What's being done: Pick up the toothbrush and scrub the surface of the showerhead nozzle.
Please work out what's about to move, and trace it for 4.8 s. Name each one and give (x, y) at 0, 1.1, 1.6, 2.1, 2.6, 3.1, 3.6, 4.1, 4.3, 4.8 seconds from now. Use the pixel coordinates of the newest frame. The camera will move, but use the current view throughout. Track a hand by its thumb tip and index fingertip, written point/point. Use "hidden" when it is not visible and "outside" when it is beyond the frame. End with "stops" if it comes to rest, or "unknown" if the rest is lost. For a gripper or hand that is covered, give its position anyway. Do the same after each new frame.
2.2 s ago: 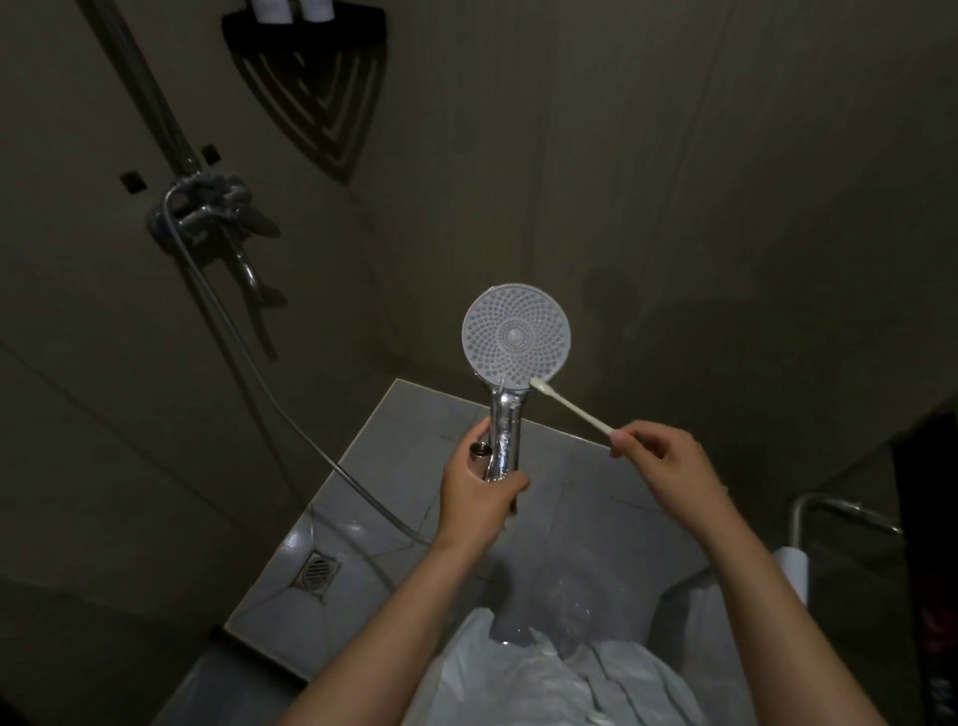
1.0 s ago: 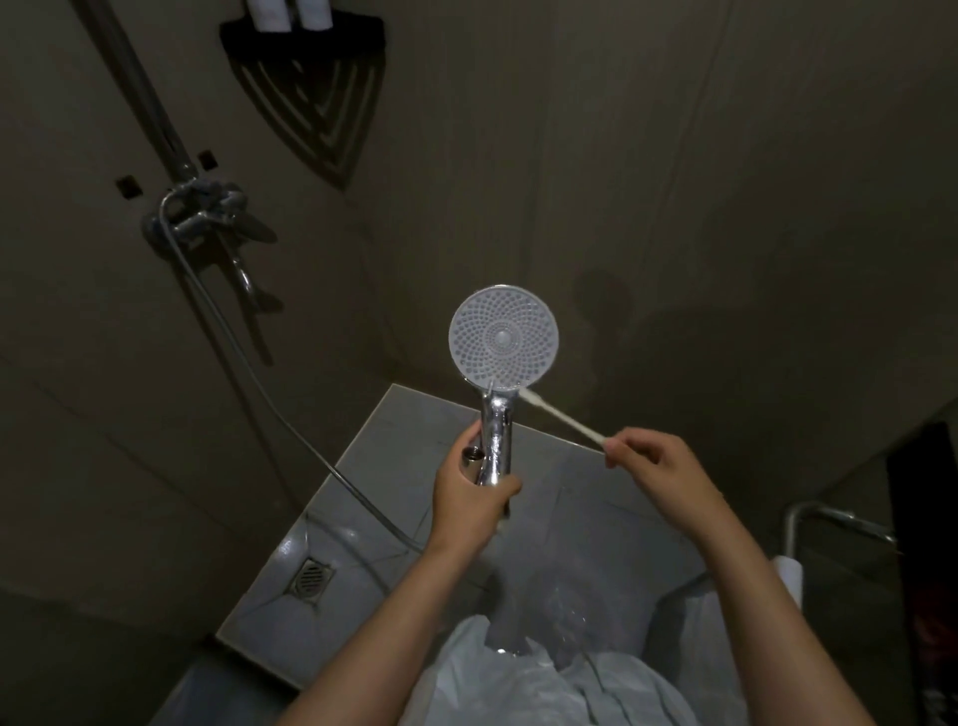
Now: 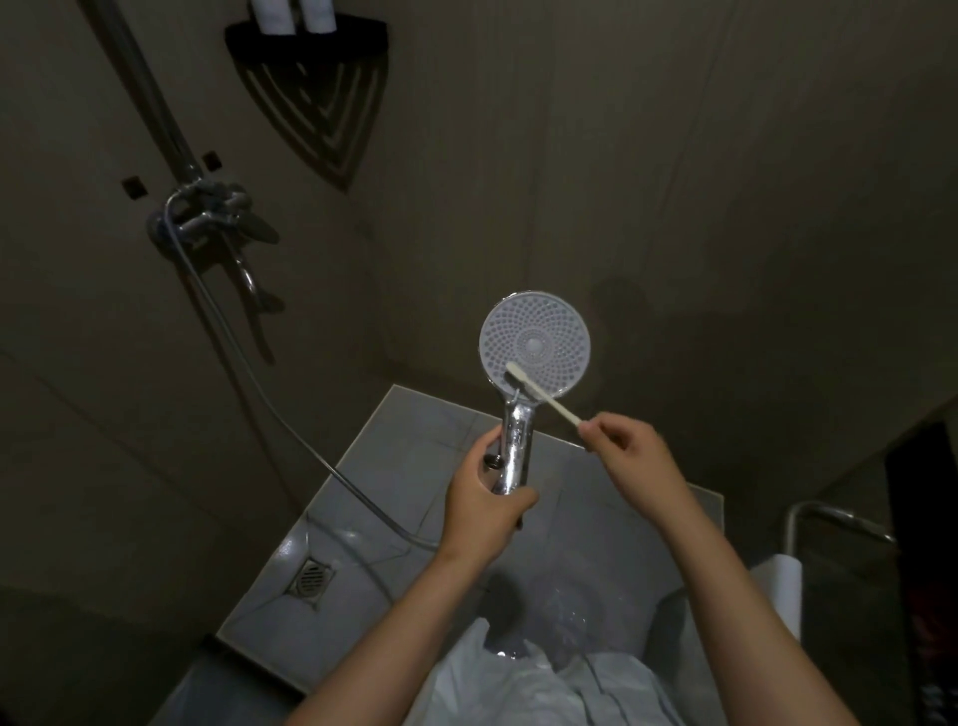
round chrome showerhead: (530, 376) (532, 380) (528, 380) (540, 382) (543, 377) (555, 381) (542, 384) (551, 392) stops
white toothbrush: (555, 404) (541, 395) (525, 406) (546, 392) (558, 385) (549, 387) (567, 387) (546, 377) (566, 374) (563, 358)
left hand: (532, 495)/(510, 427) (528, 501)/(512, 436) (530, 498)/(515, 434) (538, 499)/(521, 435) (536, 494)/(523, 428) (546, 500)/(539, 433) (540, 500)/(523, 433) (545, 511)/(532, 441) (541, 510)/(527, 442) (541, 506)/(530, 435)
right hand: (578, 423)/(585, 453) (567, 418)/(573, 451) (547, 425)/(558, 457) (565, 418)/(568, 452) (574, 415)/(572, 448) (563, 416)/(557, 449) (583, 419)/(575, 451) (561, 401)/(553, 431) (585, 404)/(575, 437) (585, 375)/(578, 399)

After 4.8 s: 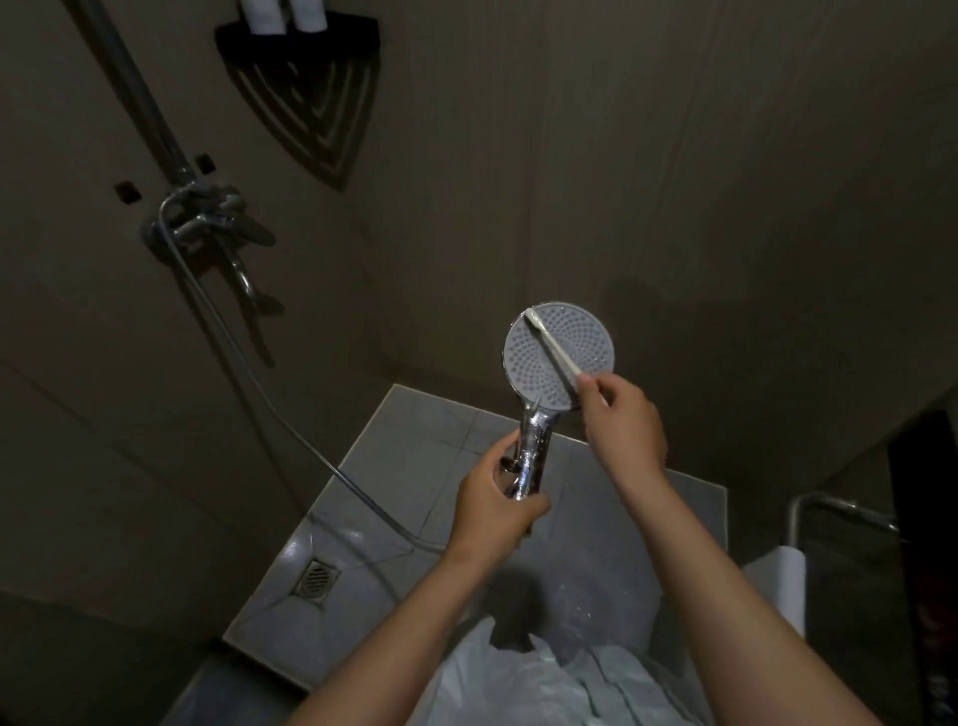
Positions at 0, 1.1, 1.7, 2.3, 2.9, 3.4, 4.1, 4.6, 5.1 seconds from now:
round chrome showerhead: (549, 385) (551, 384) (541, 382) (533, 379) (531, 381) (537, 384) (546, 388) (538, 387) (521, 387)
white toothbrush: (561, 353) (584, 356) (581, 365) (582, 348) (593, 339) (597, 353) (605, 368) (603, 383) (591, 396)
left hand: (542, 502)/(530, 431) (546, 502)/(531, 430) (540, 500)/(522, 432) (535, 497)/(514, 431) (536, 498)/(514, 432) (538, 501)/(521, 436) (542, 503)/(526, 435) (537, 501)/(518, 435) (525, 496)/(505, 432)
right hand: (584, 370)/(577, 395) (611, 371)/(610, 403) (609, 381)/(613, 415) (610, 365)/(613, 400) (618, 362)/(620, 396) (624, 377)/(624, 413) (630, 387)/(629, 425) (628, 402)/(628, 437) (617, 414)/(620, 448)

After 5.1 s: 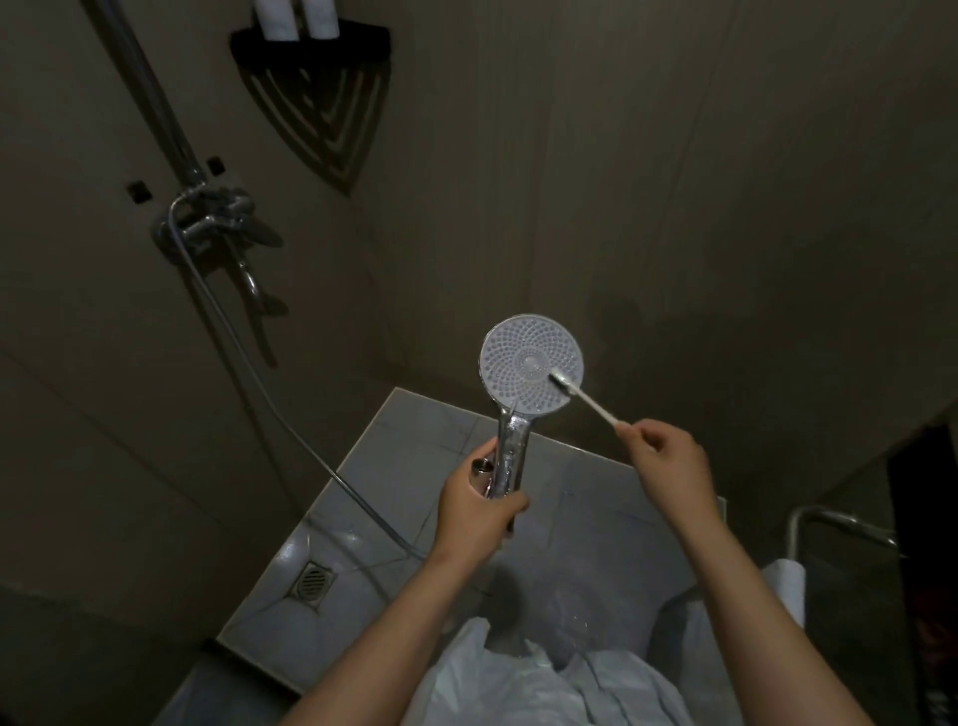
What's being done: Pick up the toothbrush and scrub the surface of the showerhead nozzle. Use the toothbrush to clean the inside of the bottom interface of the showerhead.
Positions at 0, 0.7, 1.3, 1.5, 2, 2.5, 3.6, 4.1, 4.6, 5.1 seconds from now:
round chrome showerhead: (524, 394) (539, 392) (550, 393) (549, 392) (545, 391) (541, 389) (524, 382) (506, 370) (507, 374) (510, 380)
white toothbrush: (593, 404) (602, 375) (606, 350) (559, 380) (540, 424) (570, 398) (597, 417) (616, 414) (564, 482) (559, 493)
flexible metal shower hose: (296, 433) (298, 433) (298, 433) (297, 433) (295, 432) (297, 431) (298, 427) (296, 426) (307, 417) (292, 423)
left hand: (526, 502)/(507, 438) (535, 505)/(521, 437) (540, 509)/(527, 435) (541, 511)/(531, 438) (540, 505)/(530, 438) (540, 503)/(524, 436) (529, 489)/(509, 428) (525, 430)/(523, 444) (539, 452)/(515, 437) (536, 453)/(519, 443)
right hand: (619, 423)/(621, 457) (623, 404)/(618, 414) (627, 377)/(619, 371) (584, 399)/(575, 400) (568, 438)/(561, 438) (600, 415)/(594, 417) (627, 432)/(619, 435) (646, 432)/(633, 442) (605, 478)/(596, 498) (603, 491)/(590, 509)

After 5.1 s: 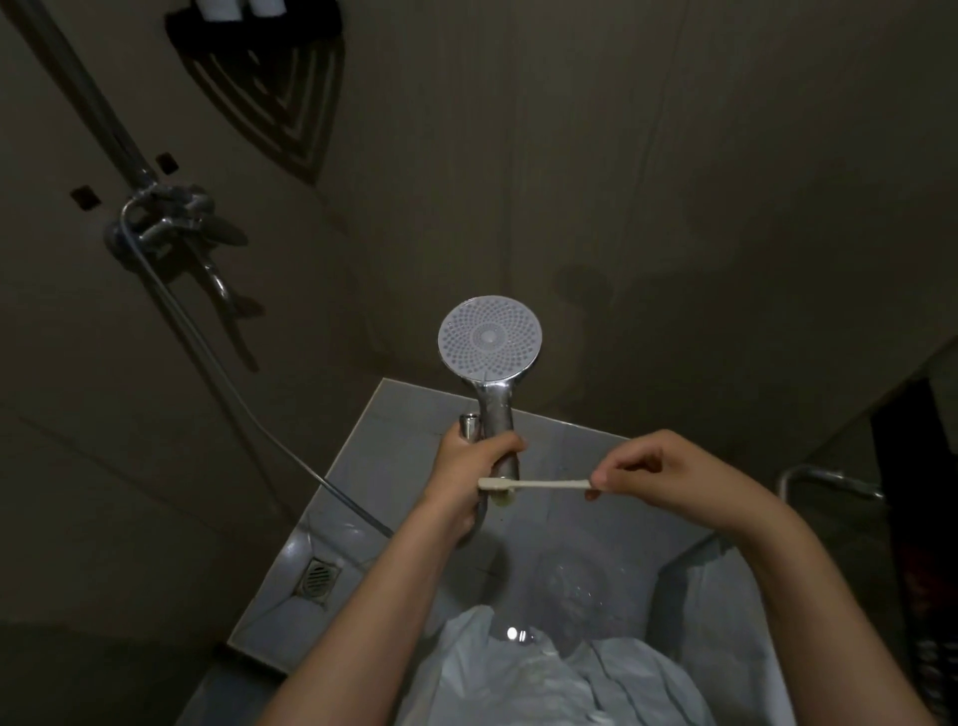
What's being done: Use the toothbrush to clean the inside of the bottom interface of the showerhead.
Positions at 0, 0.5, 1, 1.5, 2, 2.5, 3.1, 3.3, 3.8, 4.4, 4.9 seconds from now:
round chrome showerhead: (493, 370) (492, 363) (487, 345) (490, 361) (463, 391) (485, 386) (506, 383) (525, 384) (560, 389) (561, 398) (564, 385)
white toothbrush: (548, 484) (581, 467) (557, 436) (578, 433) (575, 415) (565, 420) (566, 432) (568, 433) (567, 437) (566, 452) (578, 455)
flexible metal shower hose: (268, 434) (289, 421) (298, 412) (301, 413) (289, 406) (285, 412) (275, 419) (270, 418) (278, 414) (269, 422) (269, 422)
left hand: (524, 442)/(506, 433) (525, 421)/(515, 419) (508, 372)/(534, 365) (528, 378)/(538, 382) (520, 369)/(517, 383) (522, 373)/(515, 388) (530, 394)/(517, 403) (542, 401)/(538, 412) (559, 411)/(561, 428) (558, 429)/(559, 443) (558, 433)/(559, 434)
right hand: (592, 478)/(581, 496) (620, 463)/(612, 482) (600, 442)/(592, 462) (617, 438)/(608, 460) (610, 432)/(617, 439) (597, 432)/(612, 444) (619, 443)/(615, 430) (621, 442)/(617, 429) (610, 448)/(614, 437) (603, 458)/(601, 442) (616, 458)/(618, 451)

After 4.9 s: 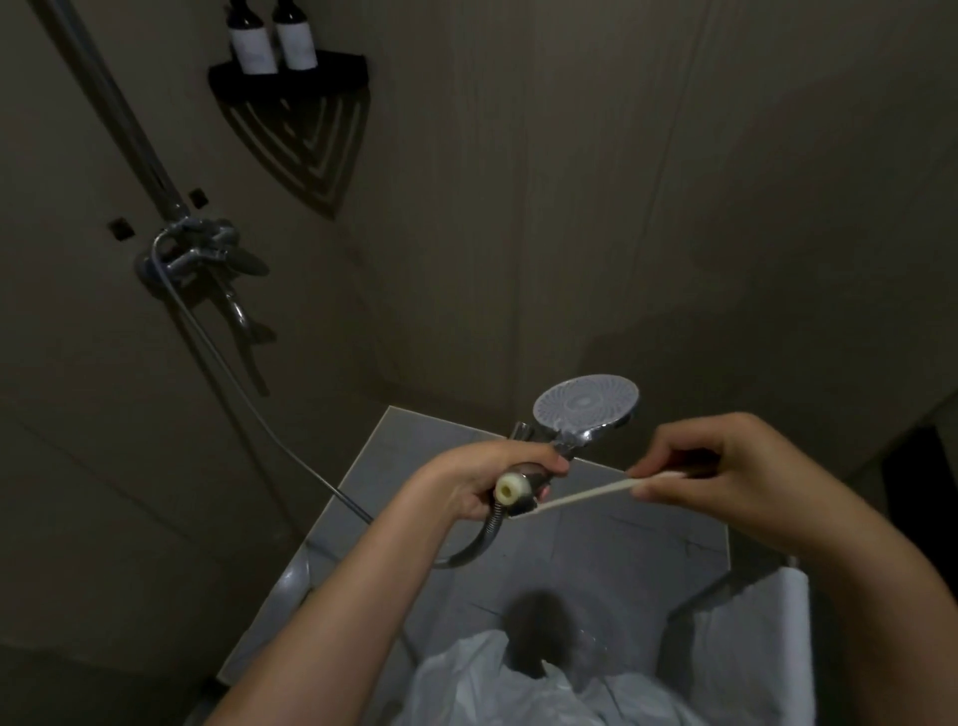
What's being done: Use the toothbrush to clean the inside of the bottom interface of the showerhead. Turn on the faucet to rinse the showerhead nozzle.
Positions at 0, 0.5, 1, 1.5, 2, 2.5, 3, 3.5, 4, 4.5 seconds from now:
round chrome showerhead: (573, 422) (536, 392) (520, 404) (510, 404) (479, 402) (499, 367) (516, 363) (443, 362) (354, 329) (345, 312)
white toothbrush: (588, 494) (584, 474) (578, 480) (573, 478) (574, 461) (623, 372) (603, 440) (504, 418) (383, 360) (372, 332)
flexible metal shower hose: (286, 451) (289, 453) (290, 451) (291, 449) (287, 456) (286, 447) (297, 439) (275, 408) (238, 367) (244, 352)
left hand: (567, 470)/(568, 471) (554, 439)/(549, 443) (548, 438)/(541, 444) (541, 437)/(533, 443) (520, 430)/(512, 437) (542, 430)/(530, 425) (564, 443)/(551, 431) (492, 410)/(491, 412) (382, 372)/(378, 372) (368, 344)/(369, 349)
right hand: (625, 498)/(627, 491) (637, 480)/(642, 492) (615, 477)/(632, 491) (617, 485)/(618, 487) (616, 461)/(623, 476) (638, 407)/(629, 432) (584, 447)/(559, 443) (488, 421)/(467, 422) (375, 374)/(357, 375) (365, 345)/(347, 356)

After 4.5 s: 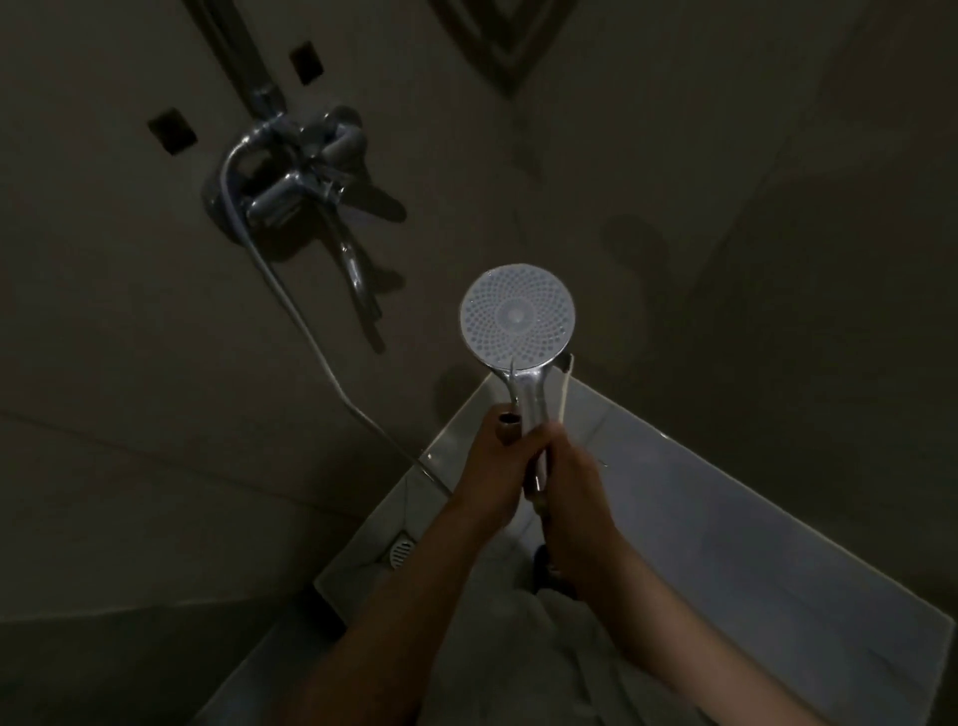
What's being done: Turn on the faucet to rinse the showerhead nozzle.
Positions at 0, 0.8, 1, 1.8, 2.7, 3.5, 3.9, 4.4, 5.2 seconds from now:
round chrome showerhead: (522, 347) (484, 314) (456, 318) (433, 311) (418, 319) (413, 322) (411, 325) (392, 326) (375, 353)
white toothbrush: (564, 401) (508, 353) (480, 355) (454, 352) (442, 354) (437, 356) (438, 359) (419, 352) (396, 379)
flexible metal shower hose: (349, 403) (338, 351) (308, 351) (269, 299) (270, 303) (269, 305) (268, 297) (301, 339) (324, 361)
chrome faucet lever: (367, 199) (367, 199) (367, 199) (365, 199) (378, 205) (387, 208) stops
left hand: (553, 426)/(550, 423) (455, 351)/(462, 351) (400, 297)/(408, 292) (356, 202)/(361, 201) (355, 200)/(371, 206) (349, 198)/(373, 213) (355, 211)/(371, 217) (364, 349)/(362, 352) (390, 390)/(386, 410)
right hand: (548, 426)/(513, 438) (483, 357)/(465, 364) (455, 364)/(440, 373) (428, 362)/(418, 368) (418, 365)/(406, 375) (415, 367)/(404, 374) (415, 370)/(402, 379) (400, 363)/(383, 370) (388, 391)/(369, 407)

